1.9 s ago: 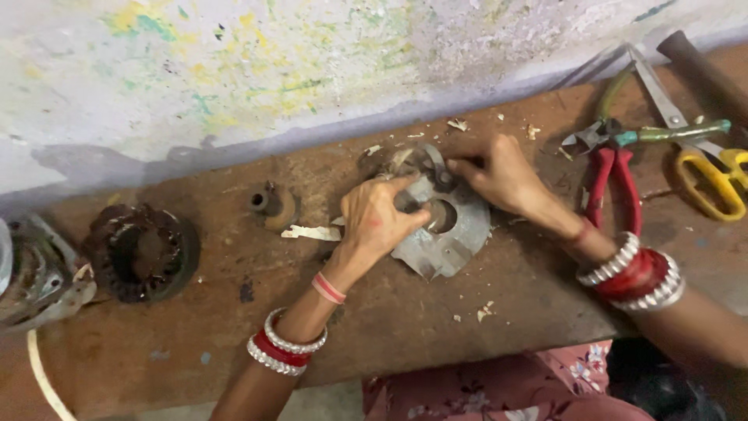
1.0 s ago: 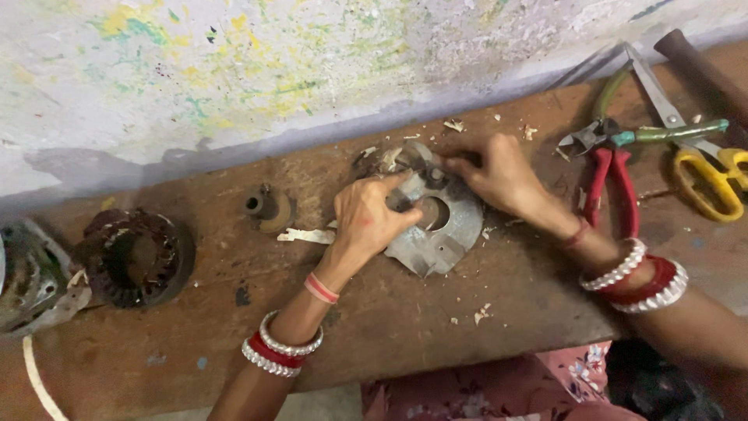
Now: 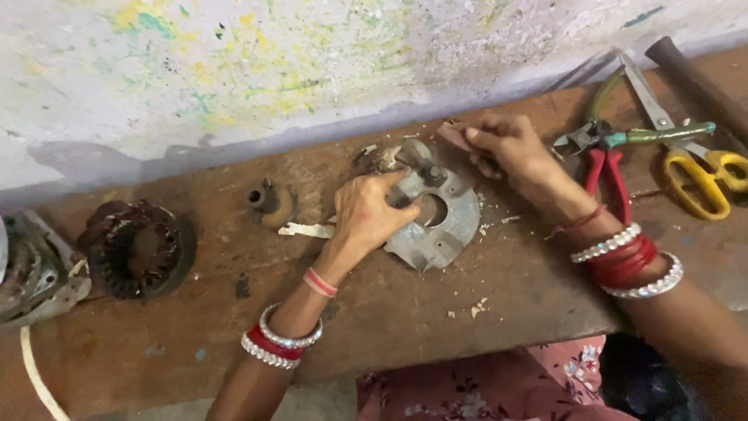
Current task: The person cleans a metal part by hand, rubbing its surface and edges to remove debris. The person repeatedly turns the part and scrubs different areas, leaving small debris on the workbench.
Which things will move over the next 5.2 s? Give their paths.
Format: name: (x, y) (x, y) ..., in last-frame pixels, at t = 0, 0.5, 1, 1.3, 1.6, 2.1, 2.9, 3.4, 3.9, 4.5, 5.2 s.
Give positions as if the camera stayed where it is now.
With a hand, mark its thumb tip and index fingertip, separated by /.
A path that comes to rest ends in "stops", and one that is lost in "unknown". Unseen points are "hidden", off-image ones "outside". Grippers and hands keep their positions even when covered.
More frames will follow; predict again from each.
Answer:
small reddish-brown sandpaper piece: (456, 137) (455, 163) (456, 173) (456, 181) (455, 181) (455, 182) (427, 192) (454, 160) (430, 185) (450, 189) (427, 187)
right hand: (468, 131)/(463, 143) (470, 171)/(463, 163) (460, 184)/(456, 161) (462, 179)/(463, 164) (459, 178)/(463, 160) (465, 166)/(465, 158) (445, 181)/(445, 171) (484, 126)/(467, 150) (450, 172)/(456, 159) (453, 182)/(465, 165) (433, 182)/(454, 159)

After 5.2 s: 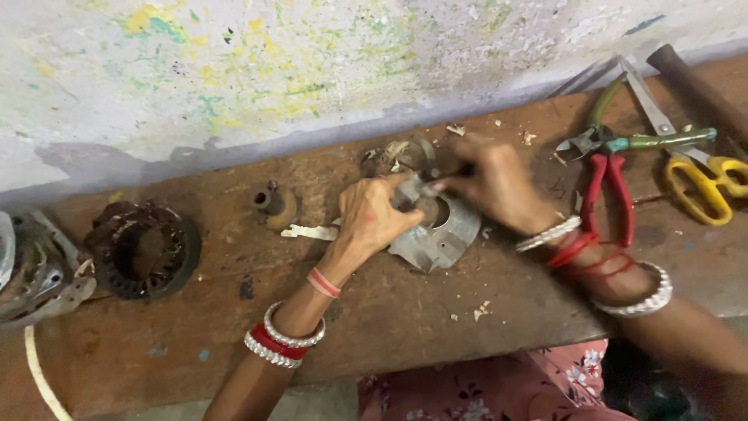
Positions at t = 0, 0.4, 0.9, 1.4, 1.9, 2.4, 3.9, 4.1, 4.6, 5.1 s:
small reddish-brown sandpaper piece: (431, 188) (437, 183) (448, 186) (430, 185) (461, 146) (451, 174) (442, 192) (425, 185) (468, 137) (481, 165)
left hand: (422, 211)/(409, 173) (419, 209)/(405, 174) (418, 212)/(407, 174) (420, 211)/(407, 174) (419, 207)/(404, 173) (419, 207)/(405, 175) (420, 208)/(405, 175) (420, 212)/(400, 179) (418, 204)/(404, 174) (411, 200)/(402, 183)
right hand: (438, 184)/(459, 161) (449, 179)/(451, 141) (455, 183)/(471, 164) (434, 186)/(454, 166) (472, 153)/(488, 140) (467, 178)/(460, 166) (450, 203)/(436, 190) (449, 197)/(432, 185) (483, 136)/(481, 150) (500, 168)/(478, 150)

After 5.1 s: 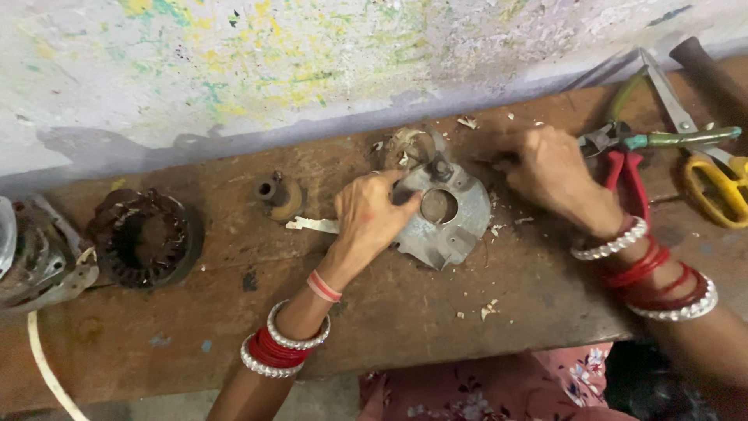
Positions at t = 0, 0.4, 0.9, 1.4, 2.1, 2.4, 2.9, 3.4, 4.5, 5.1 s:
round gray metal plate with center hole and curved arm: (438, 213) (439, 212) (435, 201) (432, 197) (451, 204) (457, 195) (467, 178) (467, 178) (450, 173) (441, 177)
small reddish-brown sandpaper piece: (491, 160) (499, 127) (493, 119) (473, 143) (508, 168) (499, 137) (516, 116) (522, 167) (487, 131) (493, 136)
left hand: (417, 195)/(408, 178) (397, 187)/(397, 168) (399, 182)/(384, 150) (382, 172)/(370, 146) (397, 180)/(395, 174) (409, 203)/(414, 196) (398, 174)/(381, 135) (392, 179)/(362, 123) (404, 213)/(412, 156) (398, 180)/(388, 132)
right hand: (511, 164)/(488, 145) (520, 131)/(511, 128) (504, 134)/(495, 127) (490, 158)/(483, 156) (508, 184)/(504, 180) (493, 147)/(485, 124) (531, 121)/(535, 119) (521, 198)/(515, 174) (488, 129)/(477, 119) (510, 137)/(504, 128)

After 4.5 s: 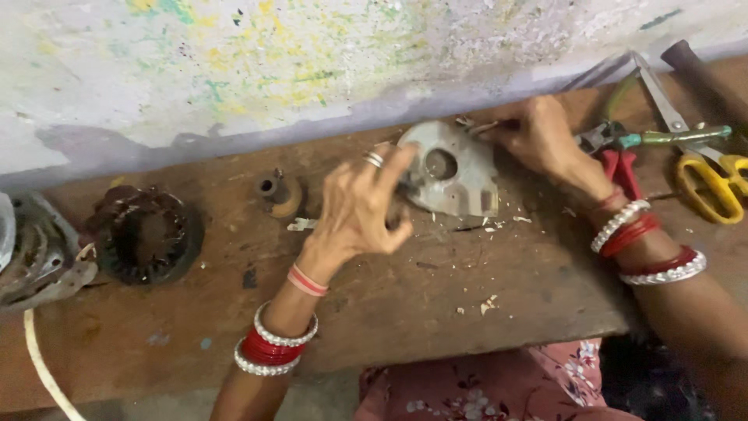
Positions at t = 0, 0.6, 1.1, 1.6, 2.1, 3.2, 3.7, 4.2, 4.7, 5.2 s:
round gray metal plate with center hole and curved arm: (445, 170) (436, 172) (437, 175) (435, 177) (443, 182) (442, 180) (423, 171) (423, 176) (425, 170) (426, 168)
small reddish-brown sandpaper piece: (482, 129) (487, 133) (477, 137) (488, 175) (506, 163) (519, 129) (498, 154) (462, 166) stops
left hand: (400, 209)/(409, 152) (395, 174)/(384, 128) (436, 214)/(418, 141) (428, 207)/(382, 135) (387, 215)/(371, 155) (431, 165)/(409, 107) (411, 164)/(389, 112) (434, 189)/(427, 123) (436, 186)/(416, 121) (436, 184)/(414, 115)
right hand: (483, 127)/(472, 117) (505, 134)/(499, 126) (499, 140)/(494, 123) (471, 206)/(478, 165) (497, 182)/(499, 157) (519, 130)/(519, 96) (493, 159)/(508, 144) (499, 172)/(460, 153) (478, 186)/(452, 161) (475, 183)/(456, 160)

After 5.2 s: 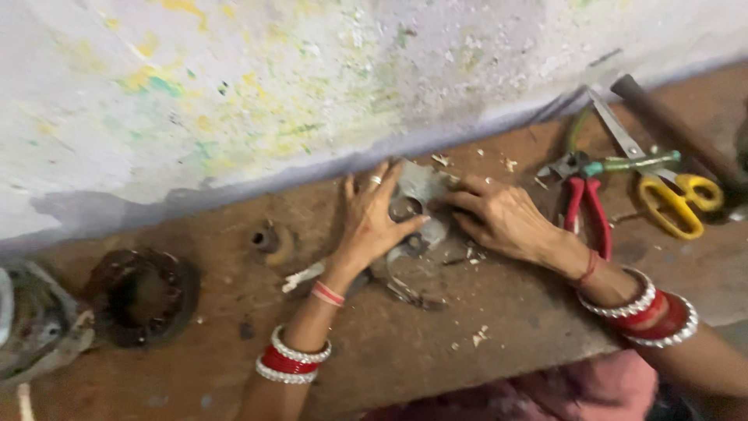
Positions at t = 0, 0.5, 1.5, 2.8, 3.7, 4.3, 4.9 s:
small reddish-brown sandpaper piece: (444, 202) (445, 199) (459, 189) (446, 188) (460, 200) (447, 193) (443, 217)
left hand: (426, 222)/(400, 160) (426, 223)/(399, 163) (425, 232)/(399, 167) (428, 225)/(417, 180) (427, 225)/(411, 169) stops
right hand: (462, 219)/(443, 199) (461, 212)/(442, 195) (469, 200)/(468, 176) (480, 208)/(444, 178) (487, 217)/(443, 187) (478, 208)/(444, 179) (479, 239)/(448, 210)

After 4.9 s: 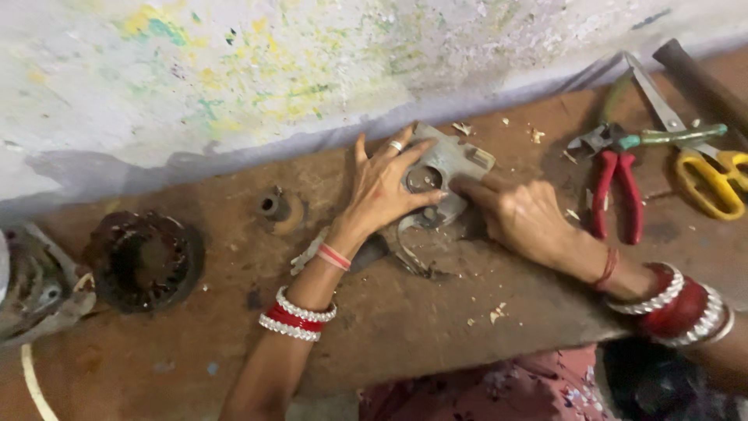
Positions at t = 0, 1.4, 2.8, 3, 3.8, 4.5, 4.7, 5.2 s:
small reddish-brown sandpaper piece: (459, 187) (460, 219) (454, 154) (460, 170) (463, 170) (464, 160) (463, 166) (457, 161)
left hand: (444, 198)/(429, 141) (439, 180)/(437, 140) (437, 177)/(431, 136) stops
right hand: (498, 211)/(465, 179) (494, 237)/(452, 203) (461, 163)/(452, 148) (472, 175)/(459, 158) (477, 178)/(463, 158) (470, 165)/(467, 147) (463, 173)/(472, 161) (450, 164)/(462, 159)

